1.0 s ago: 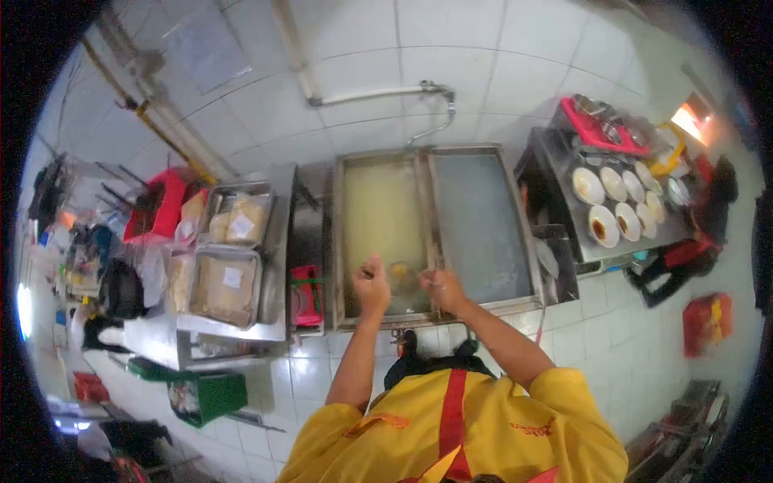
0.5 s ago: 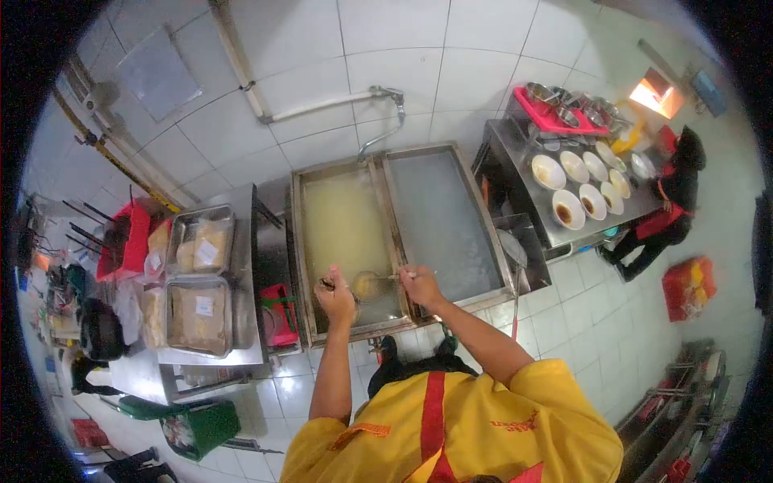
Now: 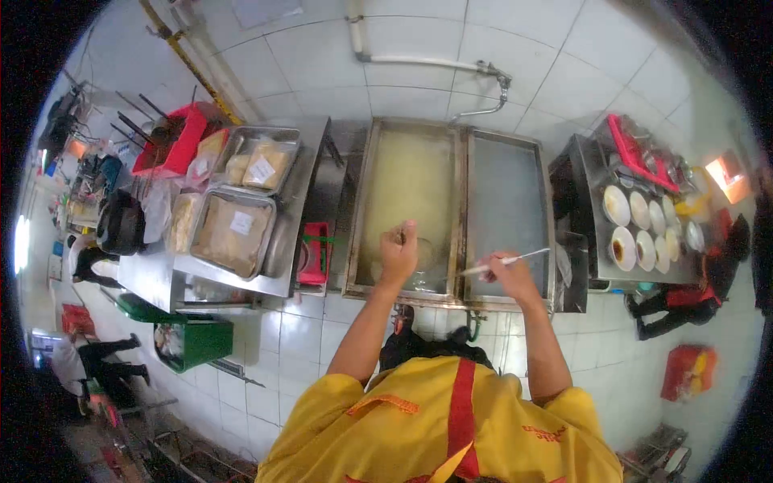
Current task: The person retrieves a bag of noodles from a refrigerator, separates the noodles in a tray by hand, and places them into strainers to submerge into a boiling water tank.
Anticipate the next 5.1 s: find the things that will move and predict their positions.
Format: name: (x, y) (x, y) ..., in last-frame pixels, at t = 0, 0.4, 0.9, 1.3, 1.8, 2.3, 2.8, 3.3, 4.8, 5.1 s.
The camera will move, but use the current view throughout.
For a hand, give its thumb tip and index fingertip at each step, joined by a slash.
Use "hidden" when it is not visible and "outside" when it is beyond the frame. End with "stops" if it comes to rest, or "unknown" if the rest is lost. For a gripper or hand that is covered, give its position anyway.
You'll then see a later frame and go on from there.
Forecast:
metal noodle strainer: (417, 252) (429, 254) (440, 255) stops
metal chopsticks: (505, 261) (438, 280) (427, 280) (427, 290) (434, 281) (427, 291) (431, 281) (431, 287) (437, 290) (437, 289)
right hand: (486, 256)/(479, 261) (424, 278)/(427, 278) (424, 277)/(424, 276) (416, 284)/(419, 286) (421, 278)/(421, 282) (418, 285)/(419, 288) (420, 283)/(422, 282) stops

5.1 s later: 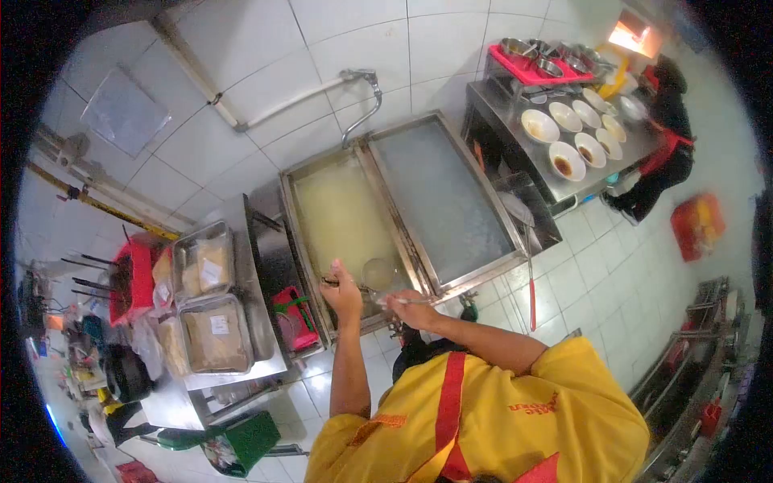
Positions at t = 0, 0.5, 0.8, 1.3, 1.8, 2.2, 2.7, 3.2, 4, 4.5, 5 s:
metal chopsticks: (401, 301) (396, 303) (397, 299) (398, 310) (401, 306) (402, 300) (424, 259) (394, 281) (403, 280) (394, 282) (410, 273)
right hand: (388, 303)/(384, 304) (389, 304)/(387, 305) (389, 302)/(385, 302) (386, 308)/(382, 305) (391, 302)/(388, 305) (389, 302)/(385, 309) (415, 254)/(416, 266) (393, 278)/(397, 278) (394, 276)/(399, 279) (397, 270)/(400, 277) (416, 261)/(413, 272)

